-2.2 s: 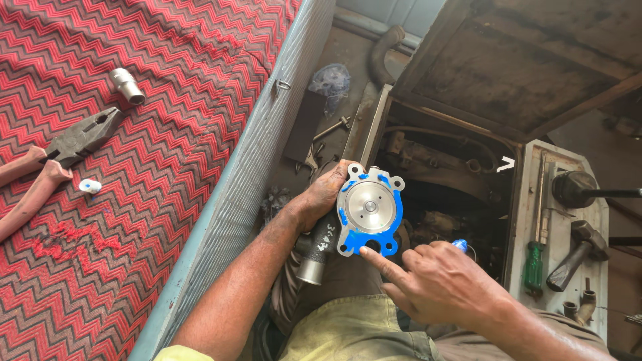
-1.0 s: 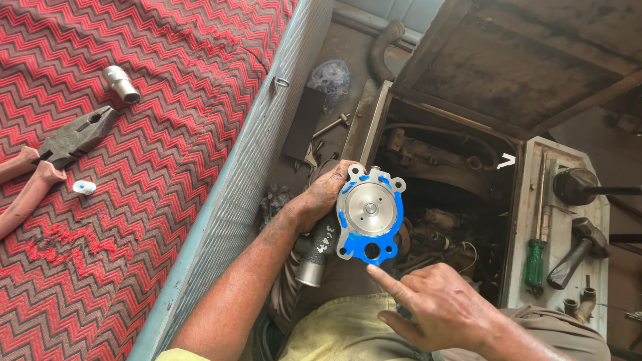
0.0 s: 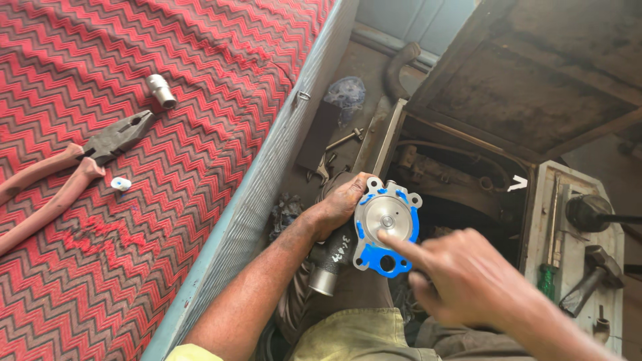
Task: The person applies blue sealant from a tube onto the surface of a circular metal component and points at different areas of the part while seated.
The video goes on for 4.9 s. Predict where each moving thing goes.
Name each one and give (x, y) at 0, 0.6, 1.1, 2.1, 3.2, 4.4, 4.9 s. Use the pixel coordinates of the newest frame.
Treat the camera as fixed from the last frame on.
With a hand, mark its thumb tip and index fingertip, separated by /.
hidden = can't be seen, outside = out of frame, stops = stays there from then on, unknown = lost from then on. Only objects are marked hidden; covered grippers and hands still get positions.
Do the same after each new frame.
sealant tube with blue tip: hidden (463, 211) hidden hidden (462, 238) (478, 239) (459, 225)
right hand: (417, 283)/(380, 231) (410, 259)/(354, 216) (416, 266)/(357, 236) (409, 286)/(353, 246) (410, 289)/(364, 240) (421, 293)/(376, 248) (407, 273)/(361, 232)

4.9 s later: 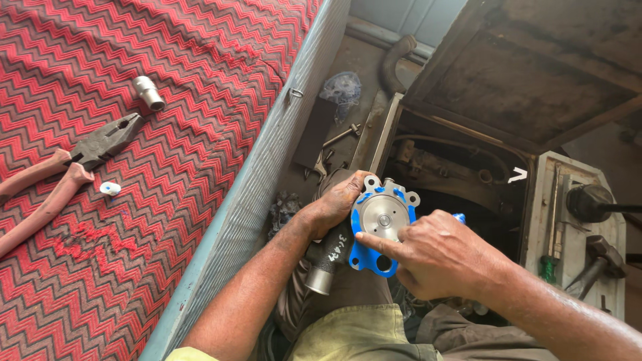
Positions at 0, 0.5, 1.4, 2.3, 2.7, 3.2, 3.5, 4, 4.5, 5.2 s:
sealant tube with blue tip: (458, 219) (482, 233) (446, 245) (460, 207) (468, 187) (450, 214) (454, 212) (473, 191) (474, 191) (467, 177)
right hand: (407, 268)/(360, 228) (426, 284)/(381, 234) (397, 302)/(358, 252) (401, 259)/(356, 218) (409, 226)/(364, 175) (395, 258)/(360, 204) (399, 263)/(353, 220) (405, 228)/(369, 181) (406, 228)/(370, 182) (398, 212)/(362, 167)

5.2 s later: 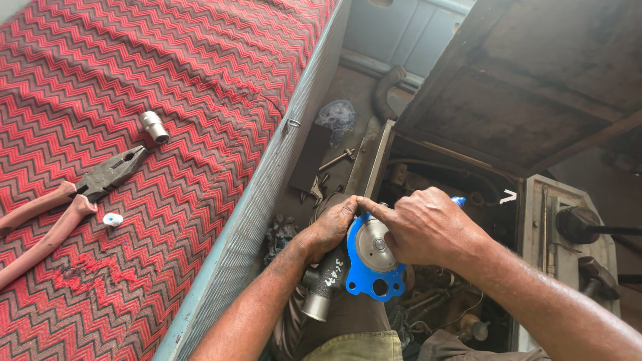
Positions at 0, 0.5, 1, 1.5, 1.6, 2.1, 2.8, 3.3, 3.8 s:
sealant tube with blue tip: (457, 202) (468, 198) (487, 205) (477, 205) (478, 203) (474, 221) hidden hidden (448, 229)
right hand: (392, 235)/(357, 191) (398, 226)/(371, 187) (409, 232)/(380, 195) (413, 231)/(369, 203) (412, 231)/(371, 203) (413, 251)/(380, 210) (404, 250)/(372, 210) (403, 249)/(372, 213) (392, 261)/(369, 214)

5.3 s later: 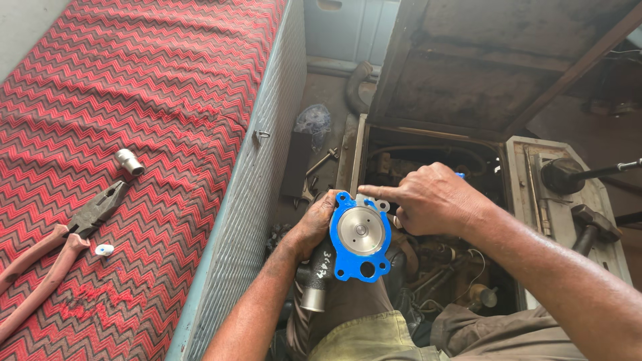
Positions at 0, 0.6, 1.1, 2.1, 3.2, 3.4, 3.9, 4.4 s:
sealant tube with blue tip: (459, 175) (449, 176) (440, 177) (449, 170) (449, 178) (458, 178) (460, 180) (456, 184)
right hand: (397, 217)/(359, 187) (392, 220)/(357, 195) (389, 224)/(355, 203) (398, 209)/(362, 190) (399, 219)/(365, 196) (401, 222)/(372, 202) (403, 224)/(373, 206) (401, 231)/(370, 206)

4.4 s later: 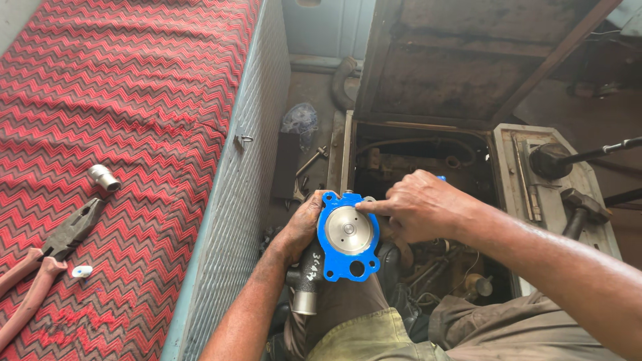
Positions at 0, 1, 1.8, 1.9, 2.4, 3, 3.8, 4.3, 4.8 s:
sealant tube with blue tip: (441, 178) (458, 188) (457, 187) (459, 186) (457, 188) (457, 195) (456, 196) (456, 212) (446, 242)
right hand: (389, 229)/(358, 206) (401, 234)/(375, 208) (403, 225)/(374, 194) (402, 227)/(377, 197) (401, 225)/(375, 192) (402, 232)/(371, 202) (402, 232)/(372, 204) (408, 248)/(376, 217) (403, 283)/(373, 252)

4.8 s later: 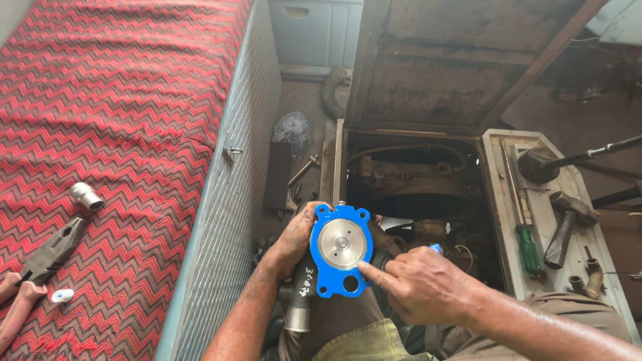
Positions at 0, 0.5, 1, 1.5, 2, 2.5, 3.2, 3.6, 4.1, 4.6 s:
sealant tube with blue tip: (435, 249) (439, 237) (446, 225) (424, 246) (450, 210) (417, 173) (415, 167) (403, 172) (392, 169) (400, 177)
right hand: (394, 291)/(362, 261) (395, 278)/(360, 259) (401, 266)/(365, 233) (383, 287)/(351, 262) (395, 249)/(357, 234) (368, 226)/(332, 206) (364, 226)/(326, 198) (363, 231)/(318, 208) (361, 219)/(307, 198) (359, 223)/(315, 199)

